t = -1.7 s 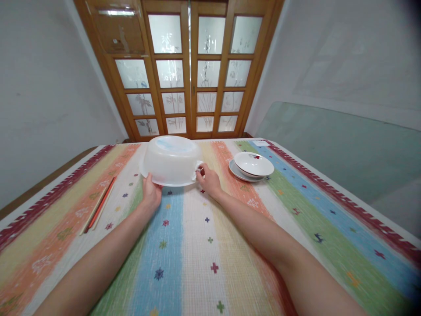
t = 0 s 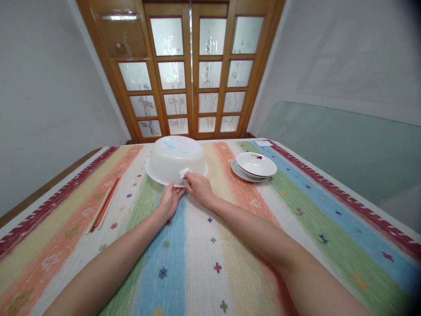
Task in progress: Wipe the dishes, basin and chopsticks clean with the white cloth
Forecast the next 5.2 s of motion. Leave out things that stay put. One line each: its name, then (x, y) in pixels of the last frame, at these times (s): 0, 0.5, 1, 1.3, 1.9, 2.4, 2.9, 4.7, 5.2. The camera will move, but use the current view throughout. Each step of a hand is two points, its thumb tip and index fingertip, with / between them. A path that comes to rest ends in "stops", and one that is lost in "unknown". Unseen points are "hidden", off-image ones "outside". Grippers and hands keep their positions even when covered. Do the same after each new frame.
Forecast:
white plastic basin: (177, 160) (173, 161) (177, 162) (181, 165) (182, 164) (185, 167) (185, 169) (188, 168) (172, 144)
small white cloth: (184, 173) (197, 167) (201, 164) (212, 160) (202, 158) (210, 145) (188, 137) (213, 151) (216, 162)
left hand: (175, 181)/(176, 176) (167, 178)/(172, 173) (164, 179)/(170, 175) (158, 178)/(165, 177) (157, 175)/(162, 176) (156, 172)/(161, 172) (156, 172)/(161, 172) (158, 173)/(164, 172) (158, 163)/(159, 162)
right hand: (189, 183)/(186, 180) (199, 176)/(197, 174) (200, 173)/(200, 169) (211, 162)/(212, 161) (203, 165)/(202, 163) (209, 148)/(207, 148) (188, 135)/(188, 139) (215, 154)/(213, 150) (214, 161)/(216, 160)

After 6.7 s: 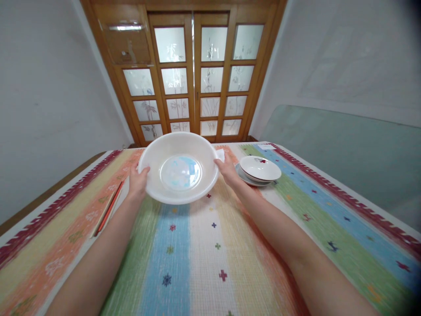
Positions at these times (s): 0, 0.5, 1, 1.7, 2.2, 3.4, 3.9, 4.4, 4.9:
white plastic basin: (179, 169) (183, 169) (194, 174) (190, 174) (189, 173) (192, 172) stops
small white cloth: (220, 155) (214, 146) (193, 149) (170, 190) (202, 175) (197, 180) (203, 159) (195, 191) (200, 154)
left hand: (151, 167)/(144, 162) (154, 171)/(151, 157) (161, 172)/(159, 156) (158, 175)/(155, 159) (158, 174)/(155, 161) (158, 174)/(154, 162) (159, 176)/(155, 162) (159, 172)/(155, 161) (160, 173)/(157, 157)
right hand: (215, 160)/(216, 155) (215, 151)/(215, 151) (196, 153)/(193, 151) (176, 192)/(173, 191) (208, 179)/(206, 178) (203, 180)/(199, 179) (208, 165)/(205, 161) (202, 195)/(201, 195) (206, 159)/(200, 155)

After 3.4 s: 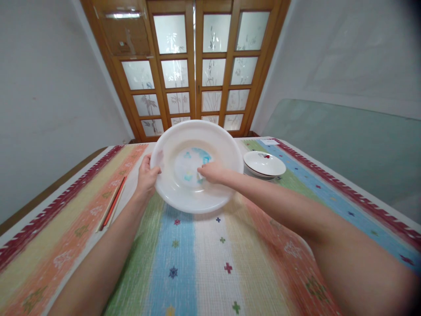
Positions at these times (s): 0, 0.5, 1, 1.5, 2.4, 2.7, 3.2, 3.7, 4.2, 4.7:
small white cloth: (200, 175) (207, 154) (198, 186) (203, 148) (202, 167) (199, 144) (188, 187) (192, 192) (185, 194) (189, 164)
left hand: (162, 169)/(157, 157) (162, 171)/(159, 157) (163, 167)/(158, 156) (164, 168)/(160, 152) (168, 166)/(159, 144) (170, 167)/(162, 144) (168, 165)/(158, 145) (168, 167)/(159, 146) (166, 168)/(159, 147) (169, 168)/(163, 146)
right hand: (207, 175)/(203, 174) (212, 159)/(208, 156) (206, 190)/(205, 190) (209, 154)/(203, 150) (204, 165)/(206, 167) (204, 150)/(200, 145) (195, 193)/(190, 188) (194, 183)/(193, 178) (189, 198)/(188, 194) (193, 167)/(190, 166)

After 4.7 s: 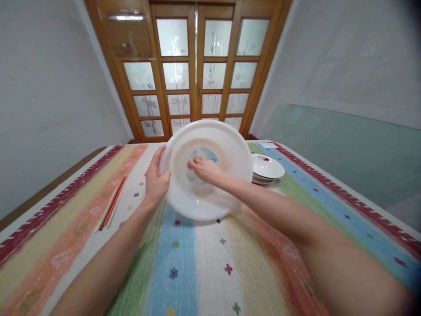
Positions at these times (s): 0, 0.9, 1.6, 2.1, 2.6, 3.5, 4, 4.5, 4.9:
small white cloth: (190, 165) (181, 162) (180, 154) (199, 146) (206, 148) (204, 152) (187, 160) (177, 179) (211, 154)
left hand: (171, 169)/(166, 147) (167, 170)/(161, 149) (170, 167)/(163, 148) (167, 170)/(160, 148) (165, 172)/(159, 150) (169, 171)/(163, 148) (165, 172)/(158, 150) (165, 172)/(160, 149) (167, 172)/(161, 149)
right hand: (194, 168)/(191, 167) (189, 166)/(183, 163) (185, 162)/(180, 157) (199, 147)/(199, 145) (205, 149)/(205, 147) (207, 156)/(205, 150) (192, 168)/(188, 163) (182, 185)/(178, 178) (212, 162)/(210, 156)

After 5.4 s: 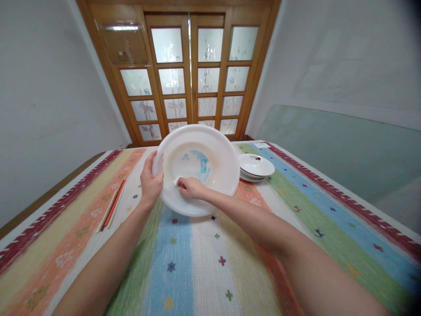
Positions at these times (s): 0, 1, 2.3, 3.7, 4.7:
small white cloth: (177, 183) (169, 178) (178, 184) (173, 158) (178, 180)
right hand: (182, 190)/(179, 187) (175, 187)/(169, 180) (183, 191)/(181, 190) (179, 169)/(171, 162) (184, 190)/(180, 189)

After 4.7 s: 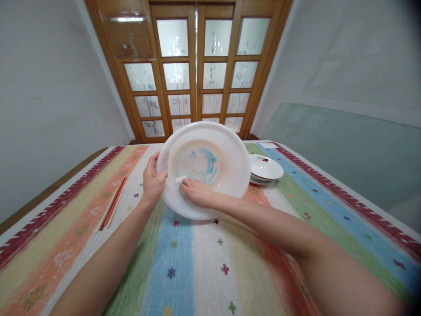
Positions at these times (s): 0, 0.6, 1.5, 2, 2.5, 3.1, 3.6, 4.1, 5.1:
white plastic basin: (203, 169) (199, 166) (192, 162) (190, 159) (192, 157) (199, 158) (199, 157) (195, 159) hidden
small white cloth: (180, 180) (215, 153) (183, 191) (181, 185) (179, 186) (180, 183) (181, 183) (181, 186) (184, 188)
left hand: (167, 171)/(162, 153) (166, 173)/(162, 153) (160, 172)/(154, 153) (166, 175)/(152, 155) (174, 184)/(169, 174) (180, 182)/(177, 175) (180, 182)/(179, 178) (179, 183)/(177, 180) unknown
right hand: (186, 191)/(182, 190) (215, 165)/(213, 162) (184, 217)/(182, 196) (183, 202)/(181, 189) (184, 203)/(180, 188) (185, 203)/(182, 186) (183, 206)/(180, 188) (183, 205)/(179, 191) (186, 206)/(182, 193)

